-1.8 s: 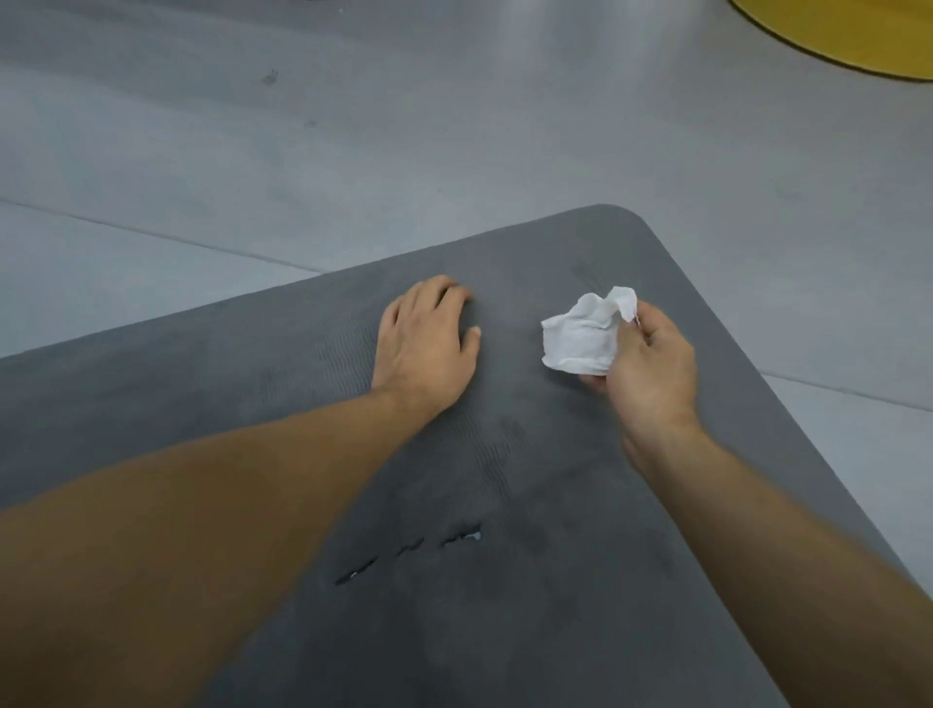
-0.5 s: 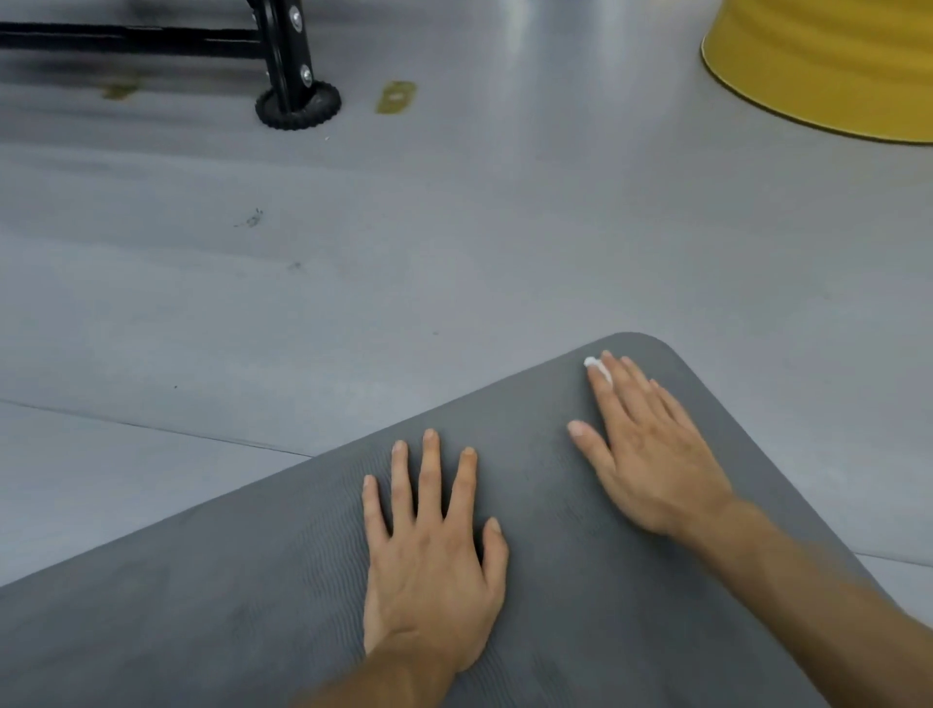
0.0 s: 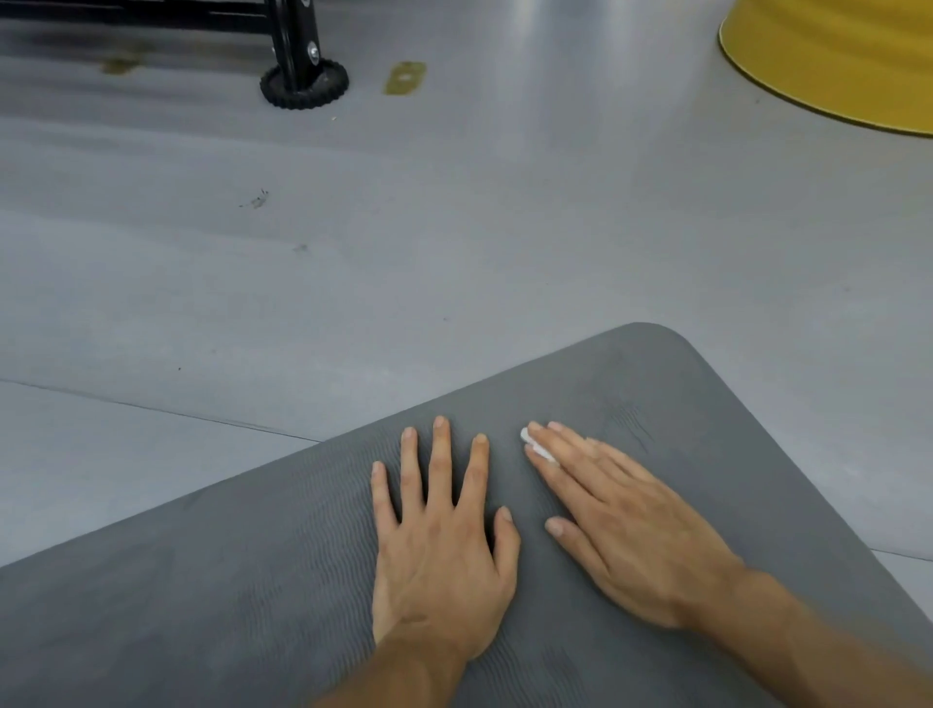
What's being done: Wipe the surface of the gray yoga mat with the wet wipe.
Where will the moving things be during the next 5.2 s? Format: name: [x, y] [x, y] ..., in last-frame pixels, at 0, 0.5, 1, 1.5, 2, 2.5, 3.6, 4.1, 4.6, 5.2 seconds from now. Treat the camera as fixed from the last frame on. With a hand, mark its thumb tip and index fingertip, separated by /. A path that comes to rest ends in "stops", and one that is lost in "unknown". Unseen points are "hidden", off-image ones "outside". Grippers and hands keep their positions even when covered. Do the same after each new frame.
white wet wipe: [539, 447] [557, 427] [633, 351] [676, 375] [648, 469] [563, 518] [658, 432] [574, 640] [695, 455] [668, 507]
right hand: [551, 513]/[535, 438] [560, 497]/[550, 422] [610, 397]/[631, 348] [655, 421]/[675, 370] [647, 532]/[641, 456] [564, 605]/[557, 505] [648, 476]/[653, 413] outside/[574, 634] [670, 514]/[684, 442] [658, 580]/[659, 490]

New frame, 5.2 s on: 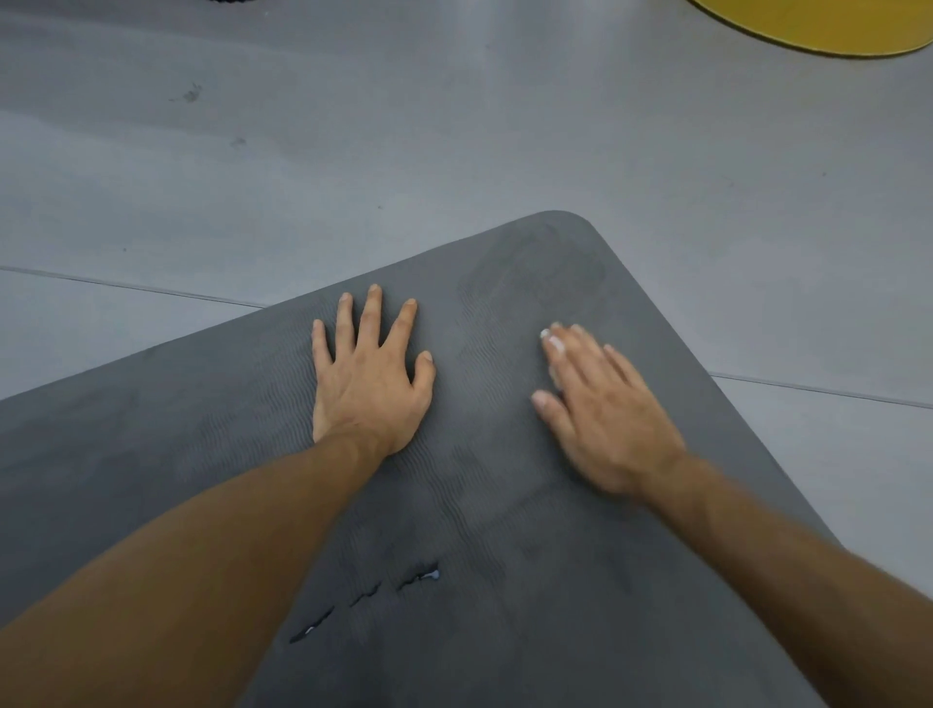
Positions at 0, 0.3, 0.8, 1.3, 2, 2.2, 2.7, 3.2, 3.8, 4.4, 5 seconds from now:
white wet wipe: [555, 343] [554, 341] [588, 371] [601, 347] [580, 386] [646, 305] [549, 454] [591, 441] [716, 465] [653, 628] [558, 648]
left hand: [423, 349]/[405, 296] [423, 349]/[405, 296] [422, 348]/[403, 294] [423, 350]/[404, 295] [423, 350]/[404, 295] [423, 348]/[405, 295] [425, 349]/[412, 297] [435, 400]/[420, 339] [453, 526]/[441, 444] [465, 570]/[456, 486] [462, 565]/[453, 486]
right hand: [542, 393]/[553, 337] [533, 392]/[552, 338] [575, 413]/[591, 355] [558, 398]/[573, 341] [552, 446]/[564, 369] [602, 345]/[631, 295] [516, 538]/[535, 437] [540, 507]/[585, 418] [659, 515]/[697, 443] outside/[637, 607] outside/[541, 626]

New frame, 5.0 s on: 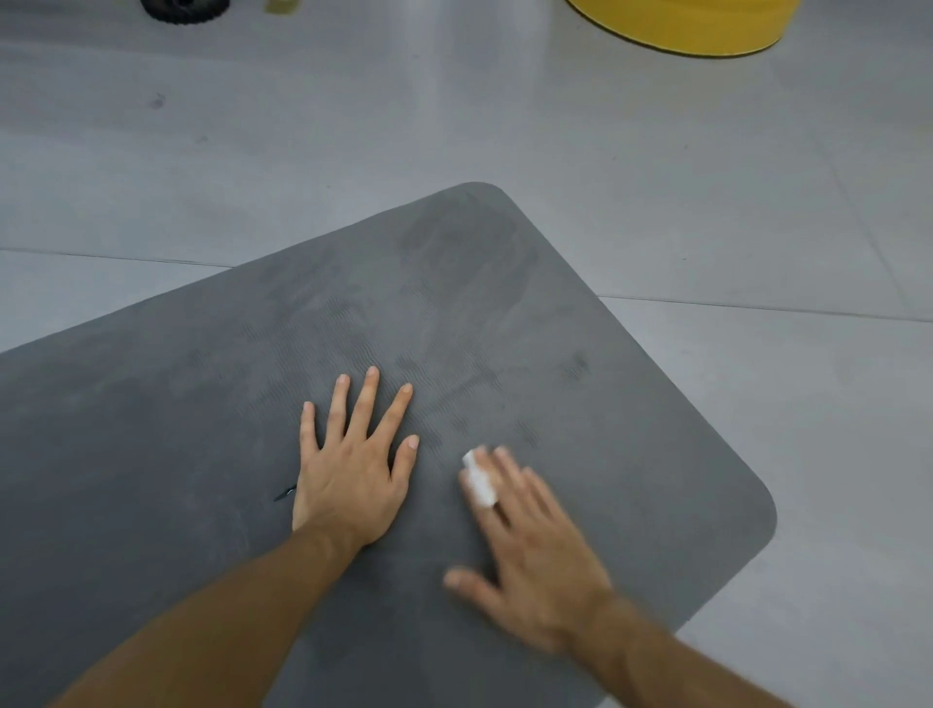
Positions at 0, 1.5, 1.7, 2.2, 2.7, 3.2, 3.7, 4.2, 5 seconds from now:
white wet wipe: [480, 480] [561, 448] [480, 555] [678, 417] [514, 565] [652, 448] [582, 532] [582, 499] [664, 491]
left hand: [407, 437]/[398, 385] [410, 436]/[398, 383] [410, 436]/[400, 384] [410, 436]/[397, 382] [412, 437]/[399, 383] [411, 438]/[397, 382] [412, 437]/[399, 382] [414, 441]/[403, 387] [431, 490]/[422, 429]
right hand: [446, 571]/[469, 472] [518, 509]/[555, 434] [448, 651]/[473, 535] [636, 451]/[674, 396] [491, 653]/[504, 545] [609, 498]/[643, 435] [555, 594]/[569, 510] [545, 559]/[573, 485] [628, 538]/[657, 476]

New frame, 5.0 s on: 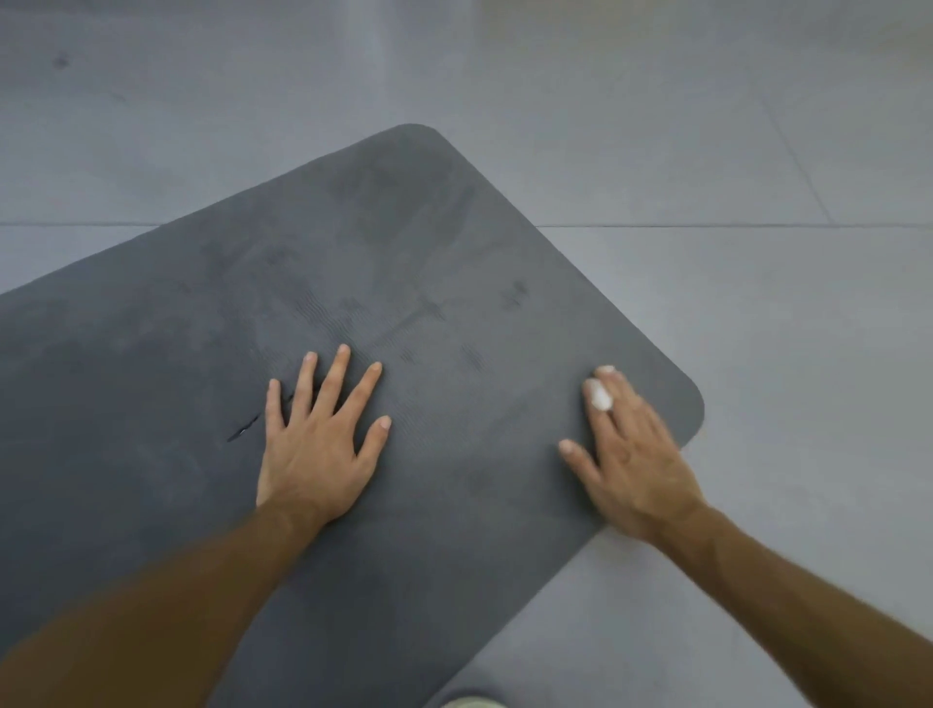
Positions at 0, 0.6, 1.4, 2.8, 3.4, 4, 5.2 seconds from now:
white wet wipe: [599, 394] [653, 410] [590, 376] [340, 462] [457, 316] [281, 563] [306, 313]
left hand: [381, 416]/[369, 362] [380, 416]/[368, 362] [380, 415]/[366, 362] [315, 406]/[326, 361] [292, 409]/[297, 359] [225, 414]/[235, 366] [114, 444]/[109, 386]
right hand: [566, 438]/[596, 386] [630, 446]/[654, 399] [556, 418]/[583, 366] [316, 547]/[325, 457] [425, 358]/[458, 309] [300, 610]/[265, 540] [280, 362]/[308, 307]

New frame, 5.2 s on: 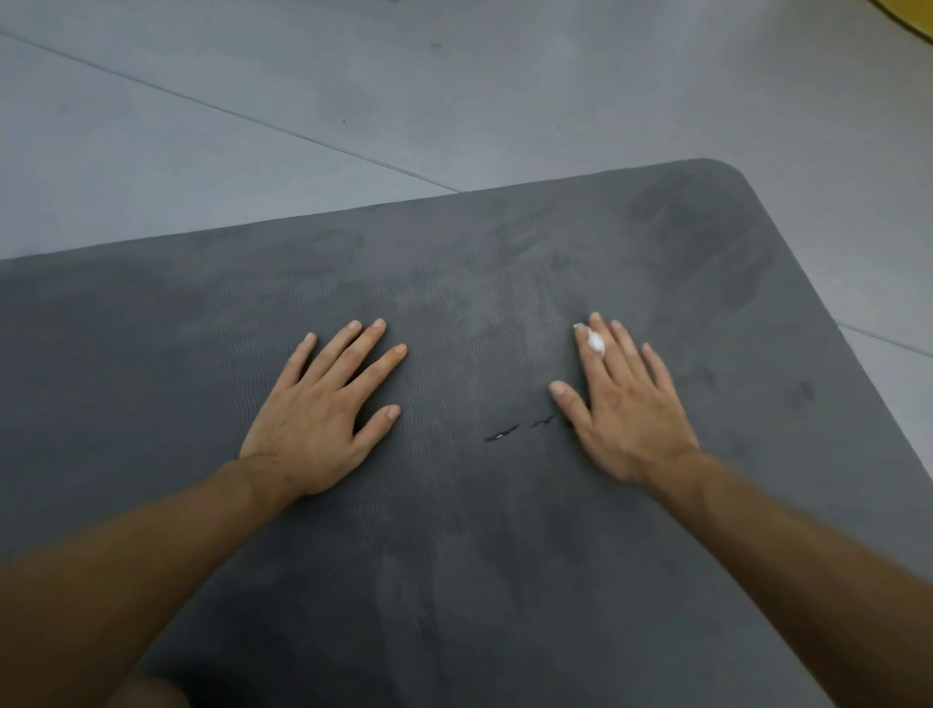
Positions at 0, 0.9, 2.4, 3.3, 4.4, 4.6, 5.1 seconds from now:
white wet wipe: [595, 340] [511, 288] [432, 371] [438, 368] [445, 393] [440, 378] [440, 363]
left hand: [391, 403]/[393, 342] [341, 391]/[338, 327] [405, 368]/[405, 377] [375, 364]/[389, 354] [363, 399]/[383, 377] [377, 347]/[390, 344] [408, 348]/[414, 331]
right hand: [560, 383]/[586, 329] [481, 329]/[500, 280] [413, 380]/[434, 342] [480, 334]/[466, 351] [514, 350]/[529, 391] [492, 345]/[495, 386] [454, 344]/[430, 358]

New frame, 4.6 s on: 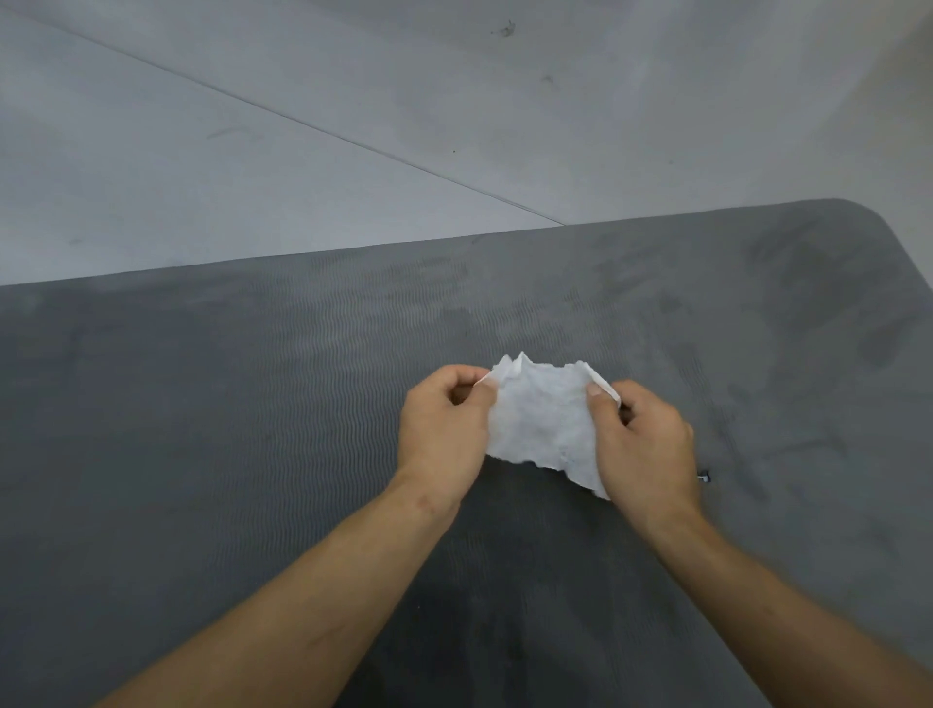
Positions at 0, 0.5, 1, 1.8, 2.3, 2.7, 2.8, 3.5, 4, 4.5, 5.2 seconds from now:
white wet wipe: [545, 418] [545, 401] [526, 381] [526, 356] [493, 241] [525, 352] [518, 362] [495, 361] [390, 263] [386, 328] [500, 378]
left hand: [485, 380]/[499, 378] [515, 384]/[524, 368] [496, 386]/[522, 337] [527, 421]/[539, 360] [500, 270]/[491, 232] [520, 418]/[536, 358] [500, 424]/[526, 370] [473, 422]/[501, 368] [384, 298]/[384, 254] [400, 387]/[399, 325] [498, 449]/[495, 377]
right hand: [601, 388]/[603, 432] [560, 383]/[532, 394] [568, 352]/[540, 371] [576, 374]/[594, 324] stops

